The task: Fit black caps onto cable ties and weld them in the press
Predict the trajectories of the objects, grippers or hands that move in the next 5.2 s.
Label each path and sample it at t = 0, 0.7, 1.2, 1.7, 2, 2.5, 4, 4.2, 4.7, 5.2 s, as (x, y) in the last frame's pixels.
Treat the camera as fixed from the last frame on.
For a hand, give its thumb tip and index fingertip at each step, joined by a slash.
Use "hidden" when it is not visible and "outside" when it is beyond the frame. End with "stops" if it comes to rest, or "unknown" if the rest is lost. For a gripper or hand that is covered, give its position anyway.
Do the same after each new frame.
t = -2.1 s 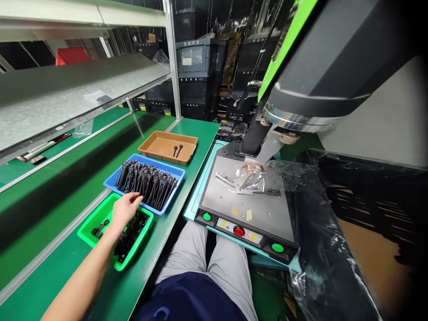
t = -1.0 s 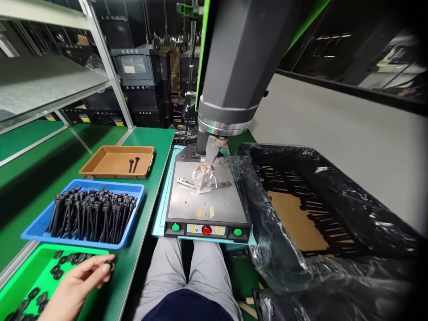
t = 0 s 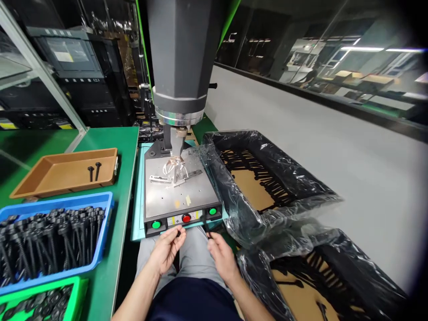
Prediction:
black cable tie: hidden (179, 235) (183, 233) (194, 235) (189, 207) (179, 183) (177, 169) stops
small black cap: (179, 233) (169, 225) (174, 223) (185, 217) (187, 193) (181, 171) (177, 160) (177, 160) (177, 160) hidden
left hand: (178, 229)/(180, 226) (167, 223)/(167, 219) (175, 227)/(175, 215) (181, 221)/(178, 209) (168, 188)/(161, 184) (173, 175)/(167, 170) (168, 174)/(154, 163) (169, 174)/(155, 164) (168, 175)/(158, 170) (149, 216)/(137, 207)

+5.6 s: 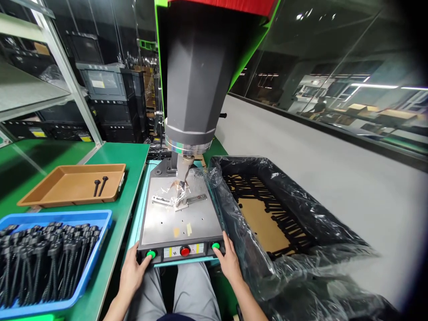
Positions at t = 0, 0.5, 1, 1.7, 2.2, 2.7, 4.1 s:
black cable tie: (181, 193) (181, 193) (181, 193) (181, 193) (180, 197) (180, 196) (154, 259)
small black cap: hidden hidden hidden hidden (184, 190) (183, 185) (157, 245)
clear plastic film: (177, 192) (177, 192) (177, 192) (169, 199) (172, 195) (173, 194) (176, 193)
left hand: (149, 252)/(141, 240) (150, 253)/(140, 240) (150, 239)/(147, 231) (174, 203)/(170, 200) (175, 202)/(171, 197) (175, 200)/(171, 194) (159, 268)/(163, 266)
right hand: (217, 247)/(223, 231) (217, 247)/(225, 232) (216, 246)/(225, 231) (214, 234)/(212, 229) (185, 196)/(186, 187) (183, 184)/(181, 180) (156, 257)/(158, 236)

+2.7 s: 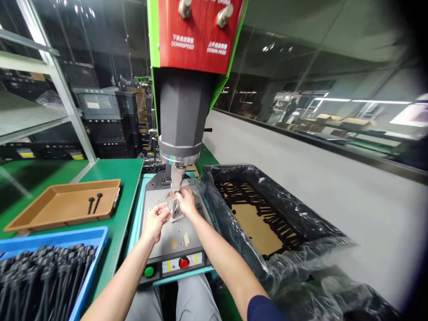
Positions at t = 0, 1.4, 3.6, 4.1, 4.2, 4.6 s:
black cable tie: (175, 205) (154, 265) hidden hidden hidden hidden
small black cap: (177, 194) (155, 252) hidden hidden hidden hidden
left hand: (170, 208)/(166, 204) (158, 276)/(162, 274) unknown
right hand: (177, 193)/(175, 190) (155, 264)/(156, 244) unknown

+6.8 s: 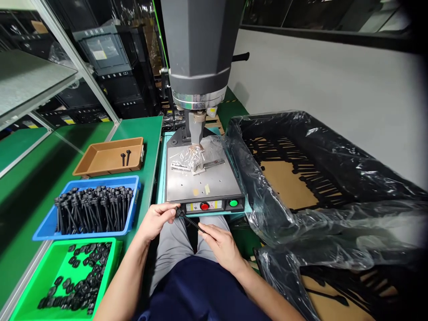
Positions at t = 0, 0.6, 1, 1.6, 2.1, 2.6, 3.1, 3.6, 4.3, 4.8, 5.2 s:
black cable tie: (193, 224) (194, 223) (200, 228) (203, 192) (210, 163) (202, 157) (195, 161) stops
small black cap: (179, 211) (181, 210) (194, 212) (198, 178) (210, 148) (201, 150) (196, 149) stops
left hand: (176, 210)/(181, 206) (179, 210)/(184, 204) (194, 212)/(196, 212) (177, 177)/(181, 176) (188, 163)/(186, 162) (189, 161)/(186, 157) (187, 159)/(184, 155) (188, 160)/(185, 156) (182, 160)/(177, 147) (182, 162)/(176, 150) (182, 163)/(174, 152)
right hand: (204, 234)/(197, 224) (200, 232)/(195, 224) (199, 218)/(192, 214) (197, 177)/(198, 175) (210, 149)/(211, 144) (202, 154)/(199, 147) (195, 150)/(196, 144) (196, 150)/(196, 145) (205, 141)/(205, 143) (205, 145)/(206, 148) (208, 145)/(206, 150)

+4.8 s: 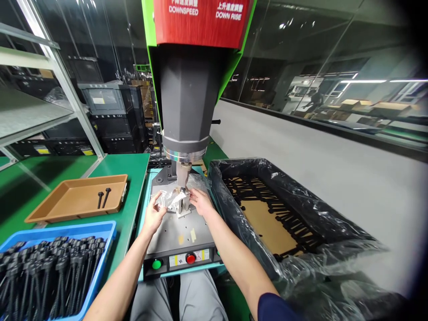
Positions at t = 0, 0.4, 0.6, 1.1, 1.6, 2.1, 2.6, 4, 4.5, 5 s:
left hand: (167, 206)/(162, 192) (168, 207)/(161, 194) (165, 208)/(159, 198) (162, 206)/(159, 199) (145, 239)/(137, 230) (155, 260)/(146, 248) (155, 262)/(146, 247) (169, 208)/(167, 202) (170, 205)/(168, 195) (169, 206)/(166, 194)
right hand: (191, 188)/(192, 190) (194, 188)/(192, 192) (195, 191)/(192, 197) (200, 198)/(196, 205) (222, 229)/(223, 224) (224, 252)/(230, 236) (224, 252)/(232, 236) (195, 223)/(192, 217) (183, 193)/(186, 186) (184, 190)/(184, 189)

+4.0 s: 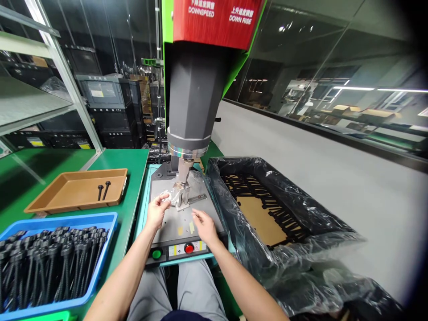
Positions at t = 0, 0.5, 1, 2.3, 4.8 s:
black cable tie: (181, 196) (181, 196) (181, 196) (177, 232) hidden
small black cap: hidden (184, 184) (184, 183) (179, 228) hidden
left hand: (171, 200)/(169, 195) (172, 197)/(169, 188) (171, 197)/(168, 187) (181, 235)/(179, 226) outside
right hand: (195, 214)/(192, 209) (184, 187)/(187, 180) (185, 184)/(184, 183) (176, 236)/(179, 219) unknown

